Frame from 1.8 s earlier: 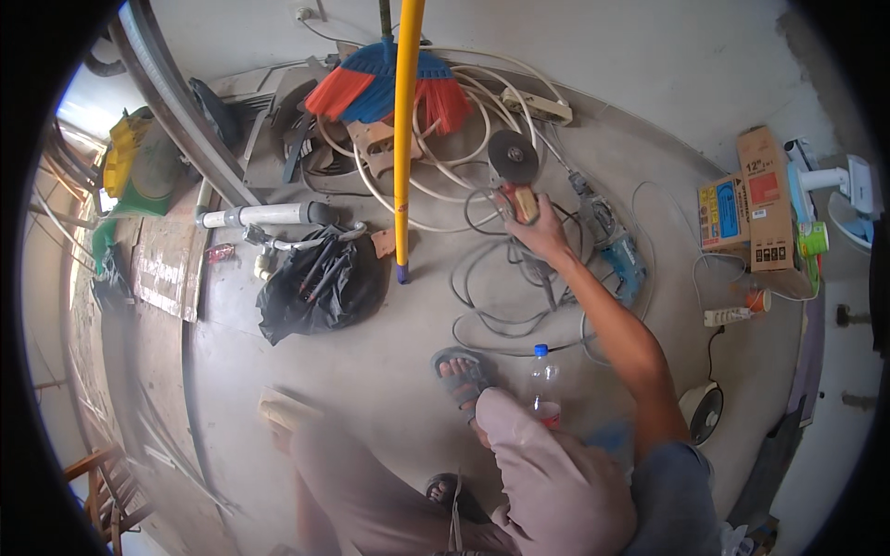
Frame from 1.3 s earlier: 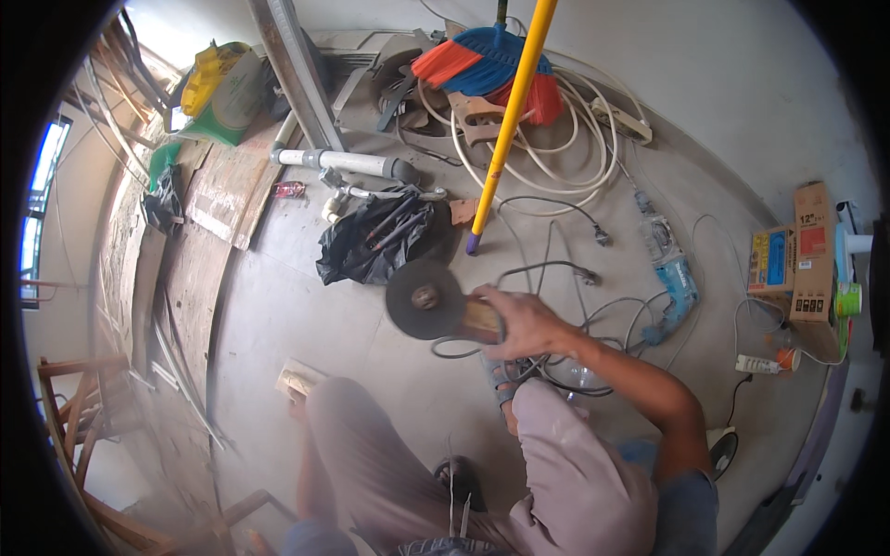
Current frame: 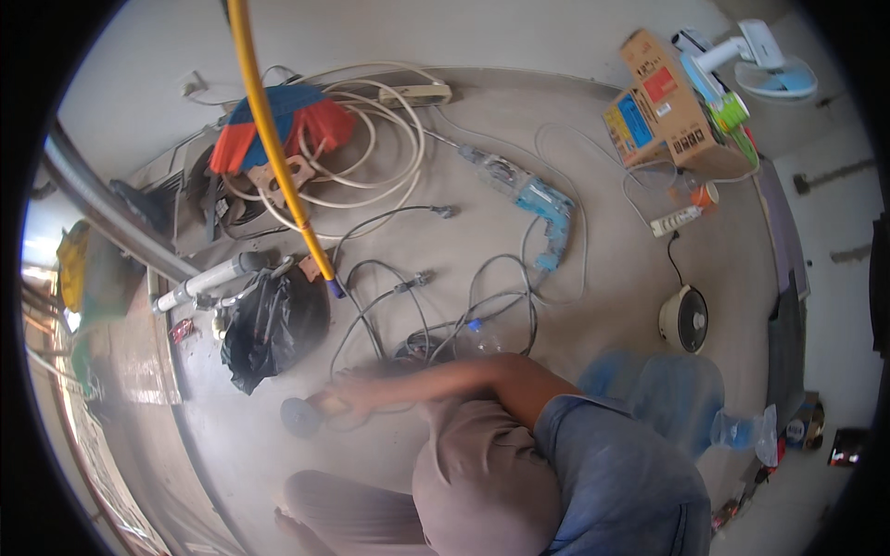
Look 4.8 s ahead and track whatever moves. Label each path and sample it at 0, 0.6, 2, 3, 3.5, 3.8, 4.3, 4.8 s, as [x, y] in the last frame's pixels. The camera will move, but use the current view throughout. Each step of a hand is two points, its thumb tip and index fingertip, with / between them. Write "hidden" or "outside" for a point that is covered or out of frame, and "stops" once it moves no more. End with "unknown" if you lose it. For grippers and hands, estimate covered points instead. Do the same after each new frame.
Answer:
cream power strip: [676, 220] [676, 220] [676, 220] [676, 220] [632, 292] [614, 285] [615, 296] [615, 296]
grey power cord with plug: [419, 279] [402, 288] [398, 300] [223, 273] [301, 354] [327, 352] [474, 310] [635, 276]
left hand: [268, 511]/[272, 508] [287, 359]/[309, 352] [314, 353]/[320, 369] [202, 358]/[217, 356] [316, 409]/[329, 398] [359, 417]/[354, 398] [449, 362]/[460, 346] [452, 305]/[457, 291]
right hand: [351, 423]/[324, 388] [334, 423]/[328, 419] [486, 242]/[487, 239] [637, 243]/[640, 237] [588, 311]/[590, 309] [541, 316]/[540, 314] [471, 324]/[471, 313] [628, 281]/[632, 274]

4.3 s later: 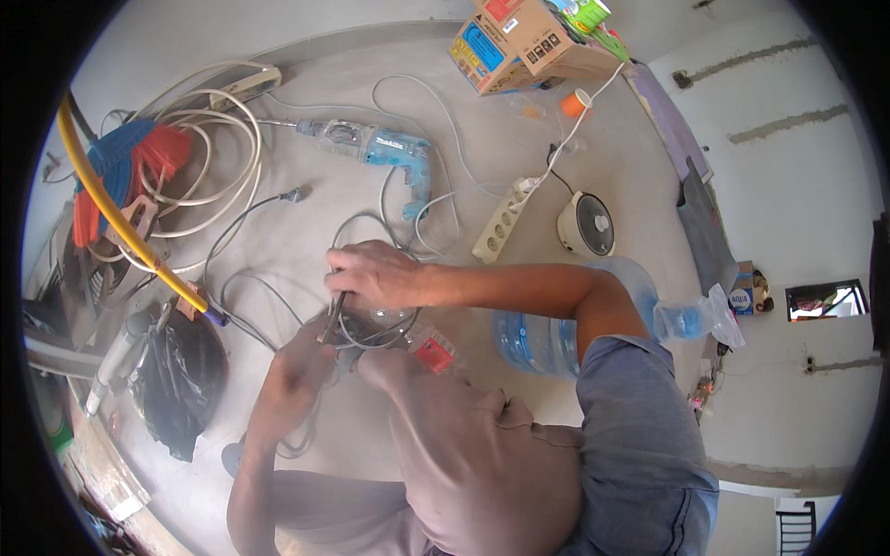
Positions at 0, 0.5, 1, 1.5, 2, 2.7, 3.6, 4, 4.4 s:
red and black angle grinder: [273, 424] [273, 424] [273, 424] [272, 422] [269, 427] [244, 457] [230, 488] [227, 471] [232, 491]
grey power cord with plug: [338, 285] [514, 194] [507, 225] [523, 227] [420, 136] hidden [354, 169] stops
black power cord with plug: [295, 195] [295, 195] [295, 195] [295, 195] [295, 195] [287, 185] [525, 229] [497, 242] [494, 240]
left hand: [330, 351]/[338, 329] [317, 289]/[318, 271] [313, 425]/[321, 417] [273, 398]/[285, 411] [252, 403]/[272, 402] [239, 460]/[247, 443] [243, 502]/[245, 490] [232, 481]/[240, 470] [229, 501]/[240, 486]
right hand: [347, 301]/[343, 289] [510, 203]/[513, 195] [512, 227]/[506, 218] [532, 233]/[522, 222] [413, 127]/[414, 137] [283, 199]/[282, 187] [528, 228]/[532, 223] [510, 243]/[509, 241] [510, 241]/[506, 242]

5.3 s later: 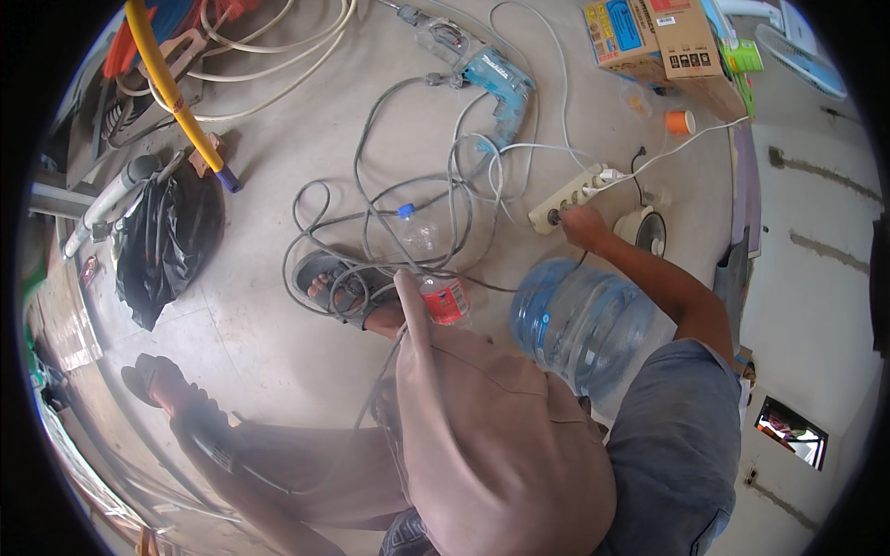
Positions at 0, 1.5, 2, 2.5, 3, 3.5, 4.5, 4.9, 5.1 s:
red and black angle grinder: [181, 399] [195, 380] [170, 273] hidden [163, 316] [134, 397] [174, 355] [194, 353] [191, 356]
wooden plastering float: [222, 431] [222, 431] [222, 431] [227, 434] [219, 449] [172, 521] [205, 446] stops
left hand: [177, 404]/[191, 390] [186, 375]/[207, 360] [167, 308]/[177, 256] [230, 429]/[236, 437] [223, 451]/[223, 438] [183, 512]/[168, 501] [221, 449]/[228, 446] [232, 454]/[234, 448] [233, 454]/[235, 448]
right hand: [566, 223]/[567, 222] [550, 195]/[555, 193] [212, 294]/[209, 269] unknown

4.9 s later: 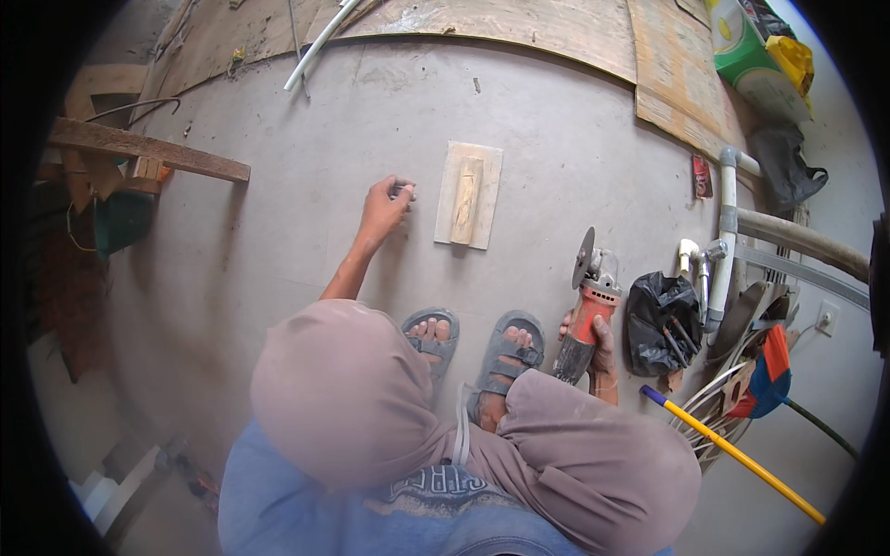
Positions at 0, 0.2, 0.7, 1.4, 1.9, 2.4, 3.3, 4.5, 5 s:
red and black angle grinder: [590, 314] [591, 313] [639, 275] [611, 241] [614, 246] [610, 238] [609, 238] [614, 247] [614, 247]
left hand: [410, 186]/[412, 188] [409, 186]/[410, 188] [449, 201]/[450, 199] [427, 199]/[428, 201] [468, 216]/[461, 188] [468, 223]/[457, 181] [448, 205]/[442, 166] [480, 215]/[474, 180] [484, 214]/[470, 178]
right hand: [599, 315]/[577, 306] [593, 318]/[582, 303] [652, 287]/[619, 252] [597, 260]/[599, 245] [605, 263]/[592, 261] [600, 250]/[593, 249] [573, 269]/[605, 265] [453, 361]/[448, 343] [458, 366]/[453, 348]

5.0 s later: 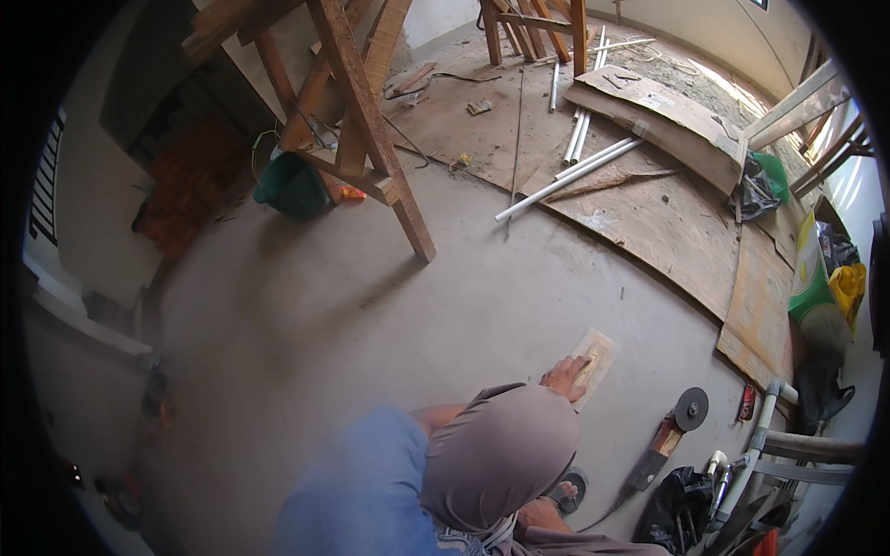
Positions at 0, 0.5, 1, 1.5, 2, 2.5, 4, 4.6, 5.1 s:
wooden plastering float: [591, 366] [583, 368] [581, 356] [569, 349] [562, 343] [568, 353] [635, 228] [617, 243] [625, 247]
left hand: [585, 388]/[587, 358] [581, 385]/[580, 348] [571, 349]/[591, 357] [565, 337]/[585, 355] [555, 330]/[580, 344] [568, 329]/[575, 345] [643, 227]/[625, 211] [629, 240]/[614, 223] [632, 250]/[619, 230]
right hand: [508, 488]/[511, 474] [528, 480]/[530, 468] [542, 462]/[543, 452] [531, 463]/[531, 455] [539, 464]/[540, 456] [543, 469]/[546, 462] [636, 394]/[631, 383] [689, 181]/[682, 182] [705, 150]/[705, 156]

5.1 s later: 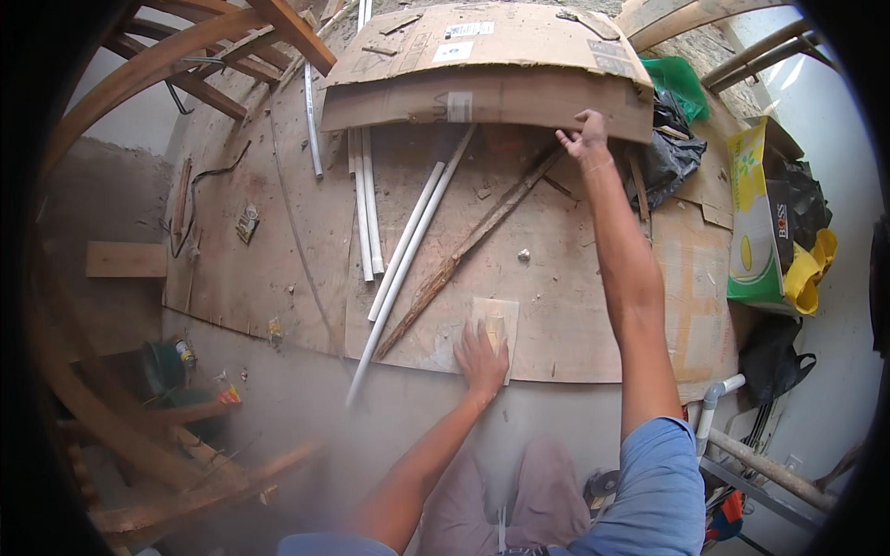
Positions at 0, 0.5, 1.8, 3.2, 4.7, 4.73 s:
wooden plastering float: [494, 335] [493, 338] [486, 315] [524, 483] [526, 498] [525, 498]
left hand: [503, 341]/[479, 322] [502, 345]/[478, 323] [499, 312]/[474, 294] [510, 488]/[508, 471] [528, 504]/[516, 483] [526, 504]/[513, 483]
right hand: [573, 112]/[573, 111] [487, 126]/[520, 113] [520, 497]/[544, 483] [540, 500]/[542, 490] [576, 499]/[584, 492] [586, 502]/[593, 497]

